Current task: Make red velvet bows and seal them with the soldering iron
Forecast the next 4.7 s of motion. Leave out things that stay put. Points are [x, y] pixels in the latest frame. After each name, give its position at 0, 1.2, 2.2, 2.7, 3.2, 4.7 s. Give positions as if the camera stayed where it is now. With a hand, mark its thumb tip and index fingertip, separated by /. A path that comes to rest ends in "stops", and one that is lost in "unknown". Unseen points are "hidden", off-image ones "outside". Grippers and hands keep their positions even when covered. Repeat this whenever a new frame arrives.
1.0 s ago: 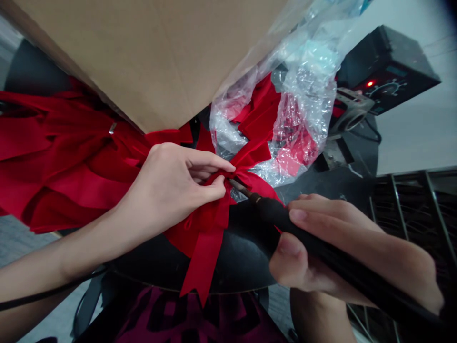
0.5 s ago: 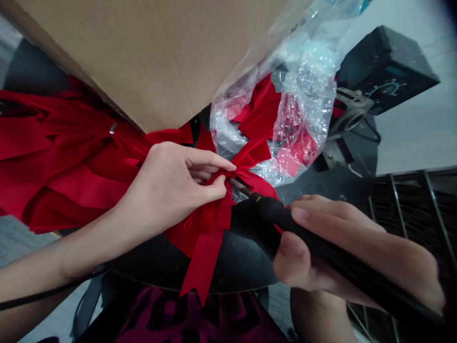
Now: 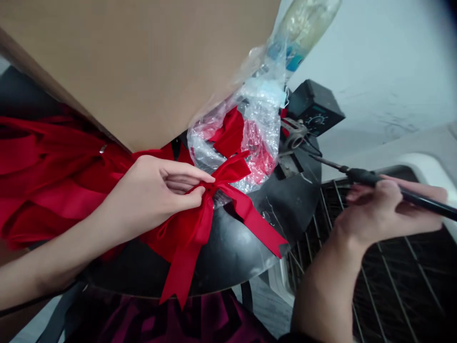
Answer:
black soldering iron: [378, 182] [310, 152] stops
red velvet bow: [209, 191] hidden outside outside hidden hidden
red velvet bow: hidden hidden [111, 181] [63, 172] hidden [190, 192]
left hand: [204, 194]/[216, 181] outside/[61, 340] unknown
right hand: [387, 183]/[397, 186] [216, 310]/[203, 285] [82, 149]/[92, 136] [40, 176]/[52, 142] unknown

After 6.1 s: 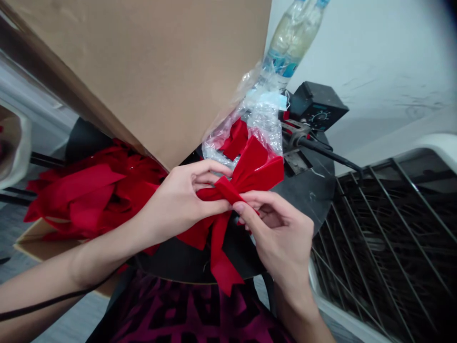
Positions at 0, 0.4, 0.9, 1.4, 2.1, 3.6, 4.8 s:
red velvet bow: [228, 195] [233, 201] [233, 196] [232, 194] [229, 197] hidden [202, 183]
left hand: [239, 208]/[236, 182] [233, 202]/[216, 204] [227, 197]/[221, 189] [228, 194]/[219, 183] [223, 185]/[216, 183] [217, 183]/[211, 216] [200, 181]/[188, 191]
right hand: [234, 204]/[238, 199] [236, 207]/[243, 203] [241, 204]/[247, 207] [240, 199]/[249, 210] [237, 204]/[244, 212] unknown

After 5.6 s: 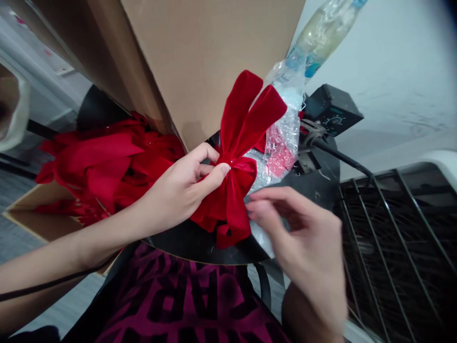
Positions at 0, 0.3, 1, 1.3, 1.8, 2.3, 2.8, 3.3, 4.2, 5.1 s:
red velvet bow: [230, 167] [226, 162] [232, 181] [233, 187] [232, 197] [232, 201] [236, 202] [236, 192] [231, 178] [251, 184]
left hand: [229, 166]/[218, 172] [223, 160]/[219, 170] [235, 179]/[227, 194] [238, 183]/[230, 198] [241, 202]/[234, 208] [234, 210]/[239, 211] [235, 210]/[242, 213] [230, 200]/[240, 193] [233, 178]/[233, 177] [252, 184]/[257, 184]
right hand: [255, 200]/[255, 198] [238, 207]/[229, 207] unknown

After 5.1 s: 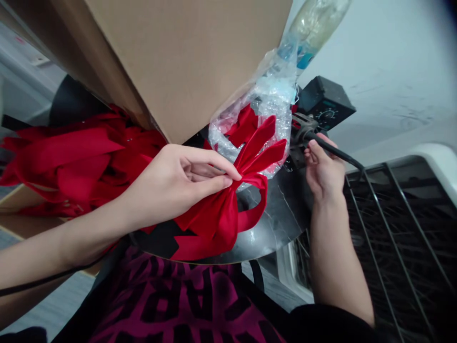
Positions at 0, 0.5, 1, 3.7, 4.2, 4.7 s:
black soldering iron: [325, 145] [311, 160] [279, 195] hidden [240, 172] [236, 173]
red velvet bow: [237, 181] [224, 177] [220, 180] stops
left hand: [238, 180]/[243, 180] [223, 176]/[227, 173] [218, 179]/[225, 173] stops

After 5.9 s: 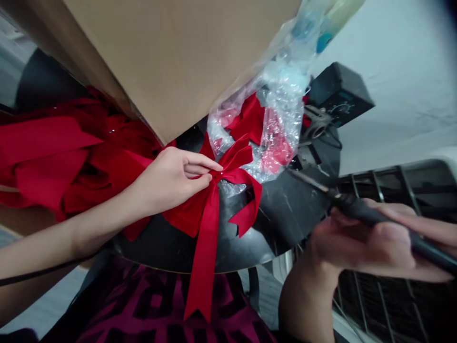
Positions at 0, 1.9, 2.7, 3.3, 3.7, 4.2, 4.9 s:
black soldering iron: [378, 220] [332, 142] stops
red velvet bow: [217, 176] outside hidden hidden hidden hidden hidden
red velvet bow: hidden hidden [25, 209] [25, 209] [33, 274] hidden [187, 201]
right hand: [383, 210]/[388, 208] [18, 148]/[1, 152] [11, 240]/[34, 175] [79, 200]/[80, 167] [27, 283]/outside unknown

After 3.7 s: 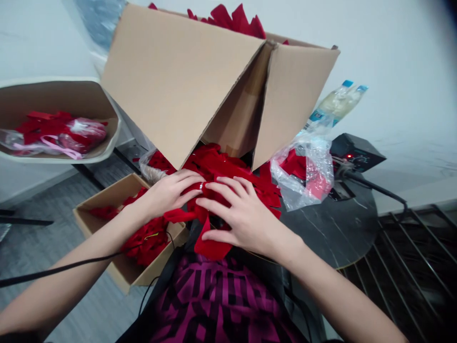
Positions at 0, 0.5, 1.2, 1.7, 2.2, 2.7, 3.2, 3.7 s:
red velvet bow: [213, 221] [256, 190] [297, 189] [295, 185] [305, 180] [324, 195] [295, 200] [288, 197]
left hand: [200, 190]/[206, 182] [194, 179]/[211, 169] [246, 190]/[257, 157] [295, 171]/[286, 159] [295, 169]/[286, 144] [332, 204]/[324, 193] [302, 196]/[294, 185] [296, 187]/[289, 185]
right hand: [208, 226]/[202, 197] [251, 199]/[256, 183] [329, 191]/[312, 167] [317, 174]/[307, 167] [305, 194]/[305, 179] [337, 212]/[330, 201] [295, 173]/[290, 168] [301, 165]/[296, 163]

